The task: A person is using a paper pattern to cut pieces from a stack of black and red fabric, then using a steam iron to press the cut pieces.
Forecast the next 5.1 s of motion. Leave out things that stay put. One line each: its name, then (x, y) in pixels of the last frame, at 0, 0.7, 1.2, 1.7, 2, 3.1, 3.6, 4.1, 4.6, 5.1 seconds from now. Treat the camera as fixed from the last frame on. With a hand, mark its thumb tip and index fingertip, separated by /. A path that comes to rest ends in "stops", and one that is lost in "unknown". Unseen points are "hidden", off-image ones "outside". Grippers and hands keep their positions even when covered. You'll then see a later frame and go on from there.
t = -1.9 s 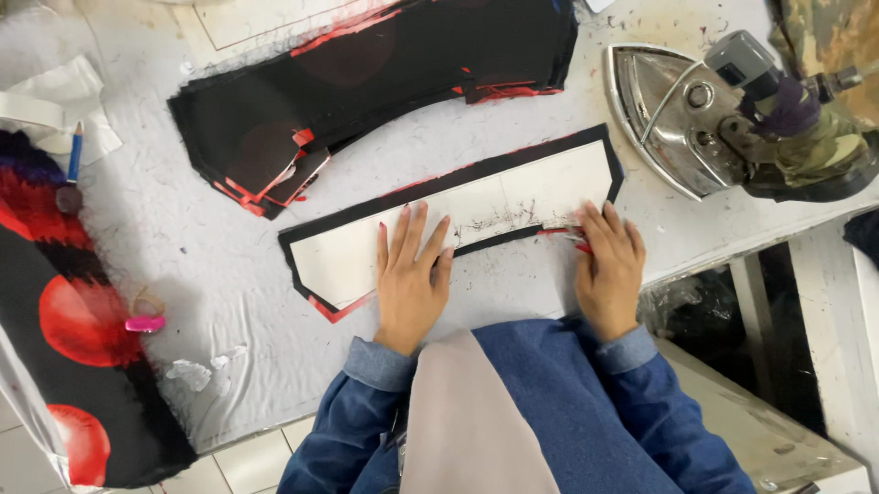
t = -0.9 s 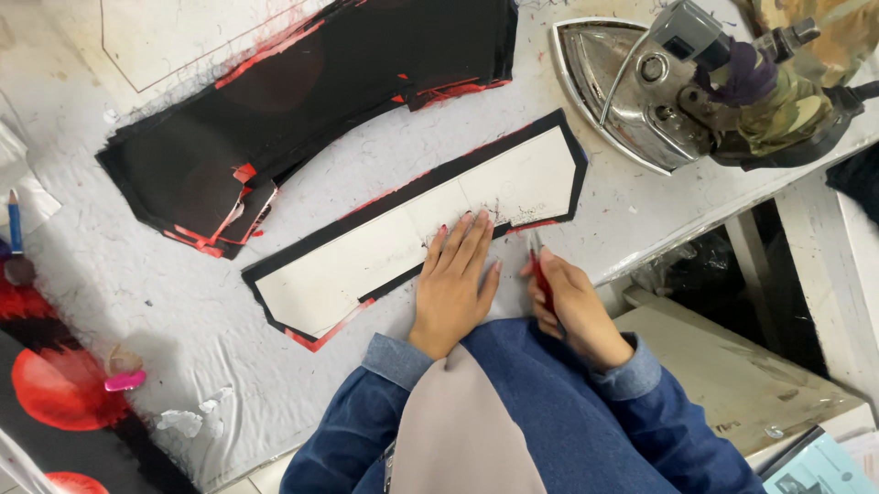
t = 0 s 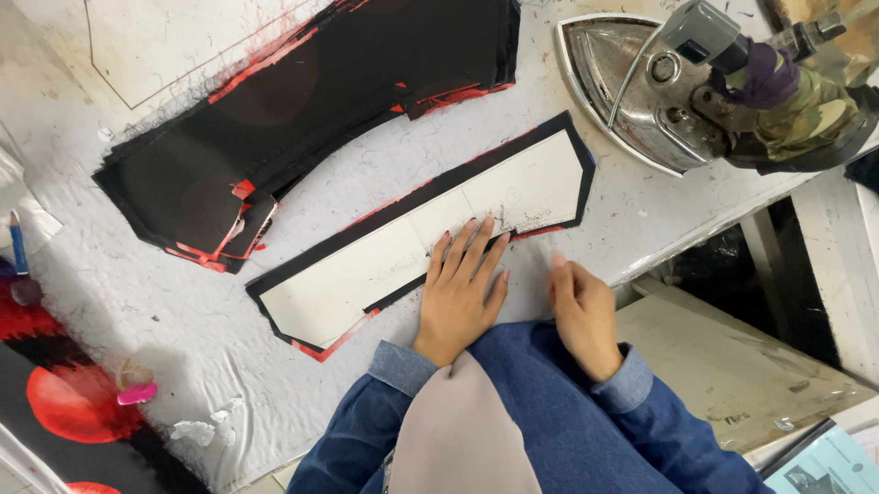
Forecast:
red thread snips: (554, 281) (601, 251) (581, 261) (545, 256) (545, 257) (583, 256) (526, 261) (522, 262) (522, 258) (499, 299)
left hand: (507, 270)/(510, 234) (496, 274)/(505, 246) (492, 277)/(490, 253) (325, 315)/(286, 306) (322, 318)/(285, 305) (262, 315)/(257, 323) (499, 253)/(512, 227) (499, 251)/(513, 229) (499, 252)/(513, 232) (361, 326)/(355, 303)
right hand: (560, 256)/(550, 299) (593, 261)/(599, 233) (568, 275)/(573, 243) (535, 280)/(533, 226) (533, 280)/(533, 228) (602, 249)/(578, 255) (536, 246)/(521, 281) (528, 244)/(521, 282) (527, 242)/(521, 280) (499, 296)/(489, 331)

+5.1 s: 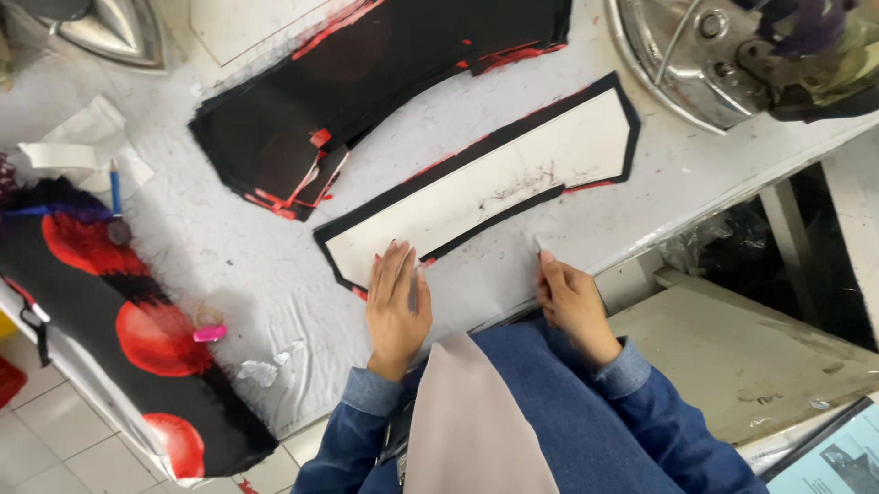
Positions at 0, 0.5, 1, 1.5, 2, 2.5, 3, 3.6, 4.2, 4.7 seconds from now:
red thread snips: (541, 261) (444, 287) (440, 290) (440, 289) (440, 298) (307, 325) stops
steam iron with camouflage wrap: (735, 48) (735, 48) (735, 48) (735, 48) (735, 48) (735, 48) (735, 48) (735, 78) (640, 200) (653, 179)
black and red fabric piece: (468, 154) (468, 154) (468, 154) (468, 154) (468, 154) (468, 154) (460, 169) stops
left hand: (420, 271)/(415, 249) (415, 293)/(402, 266) (413, 294)/(398, 267) (412, 295)/(398, 267) (379, 300)/(380, 277) (327, 272)/(333, 259) (528, 202)/(520, 202) (525, 200)/(522, 207) (506, 233)/(489, 222) (485, 226)/(482, 226)
right hand: (546, 250)/(536, 284) (435, 279)/(435, 315) (428, 278)/(431, 315) (428, 278)/(430, 313) (431, 300)/(432, 324) (549, 223)/(539, 219) (552, 180)/(557, 183) (721, 59)/(726, 33) (591, 238)/(605, 206) (606, 200)/(629, 169)

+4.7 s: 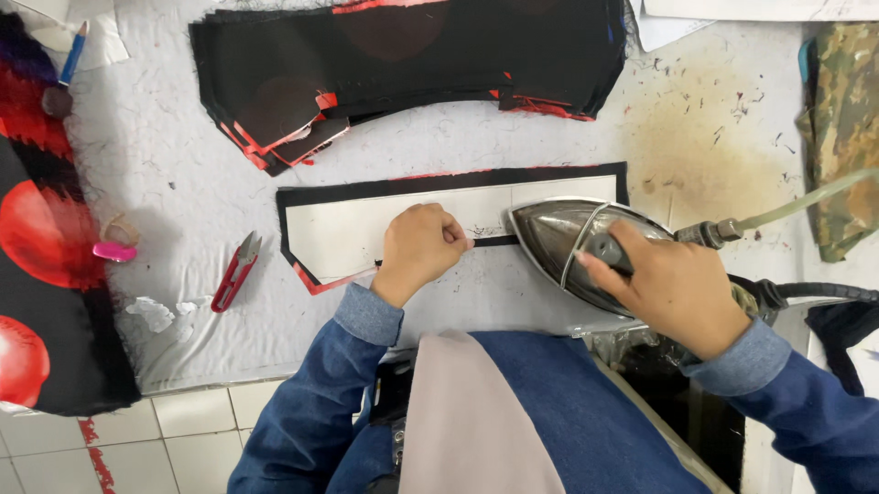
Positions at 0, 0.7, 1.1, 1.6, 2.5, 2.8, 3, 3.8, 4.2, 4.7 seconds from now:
steam iron with camouflage wrap: (632, 263) (572, 277) (582, 265) (547, 279) (519, 285) (471, 274) (441, 261) (656, 171) stops
white paper pattern: (453, 222) (453, 222) (453, 222) (453, 222) (453, 222) (453, 222) (453, 222) (453, 222) (468, 212) (496, 277)
black and red fabric piece: (453, 182) (452, 183) (450, 184) (443, 186) (435, 187) (440, 186) (440, 186) (440, 186) (445, 185) (453, 212)
left hand: (463, 245)/(459, 244) (440, 263)/(425, 243) (419, 251)/(416, 258) (399, 246)/(407, 255) (379, 256)/(367, 259) (332, 257)/(334, 247) (294, 263)/(301, 245) (320, 256)/(312, 232) (305, 279)/(277, 260) (325, 245)/(283, 230)
right hand: (587, 264)/(617, 244) (508, 303)/(533, 274) (535, 293)/(570, 265) (489, 319)/(513, 277) (468, 336)/(485, 291) (401, 311)/(427, 277) (360, 296)/(394, 262) (717, 148)/(750, 115) (477, 212)/(496, 186) (522, 255)/(508, 233)

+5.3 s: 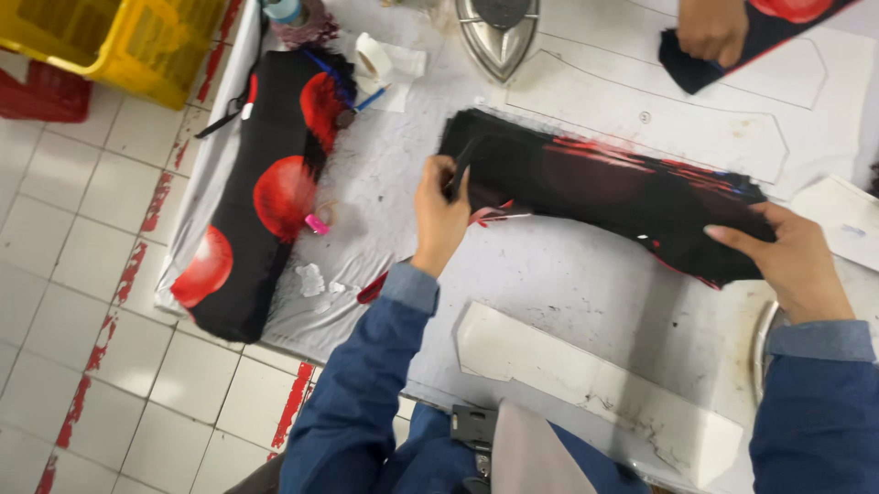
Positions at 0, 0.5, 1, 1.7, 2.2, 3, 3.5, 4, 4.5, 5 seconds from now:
black fabric piece with red circles: (268, 192) (268, 192) (268, 192) (267, 192) (293, 184) (548, 360) (584, 359) (548, 367) (525, 377) (522, 377)
small pink gadget with rubber band: (317, 224) (321, 228) (346, 211) stops
left hand: (463, 170)/(456, 174) (318, 237)/(324, 218) (297, 221)/(278, 209) (222, 245)/(235, 253) (359, 269)/(361, 269) (554, 388)/(552, 337) (563, 363)/(564, 369) (556, 376)/(548, 371) (584, 401)/(589, 401) (575, 405)/(561, 419)
right hand: (710, 229)/(727, 217) (685, 282)/(696, 259) (633, 318)/(629, 310) (562, 336)/(554, 333) (534, 335)/(501, 344) (590, 383)/(591, 348) (634, 403)/(635, 383) (623, 392)/(609, 383) (608, 405)/(603, 388) (598, 405)/(588, 389)

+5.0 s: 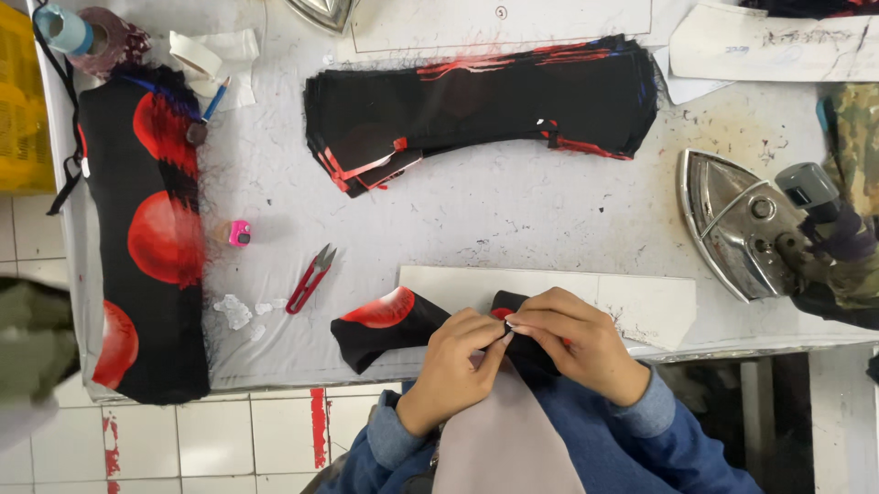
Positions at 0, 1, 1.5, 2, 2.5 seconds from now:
left hand: (506, 335)/(498, 353) (511, 334)/(513, 346) (510, 339)/(496, 362) (520, 352)/(522, 361) (517, 349)/(517, 359)
right hand: (522, 327)/(508, 316) (521, 322)/(500, 320) (528, 337)/(519, 333) (535, 349)/(524, 346) (530, 335)/(524, 340)

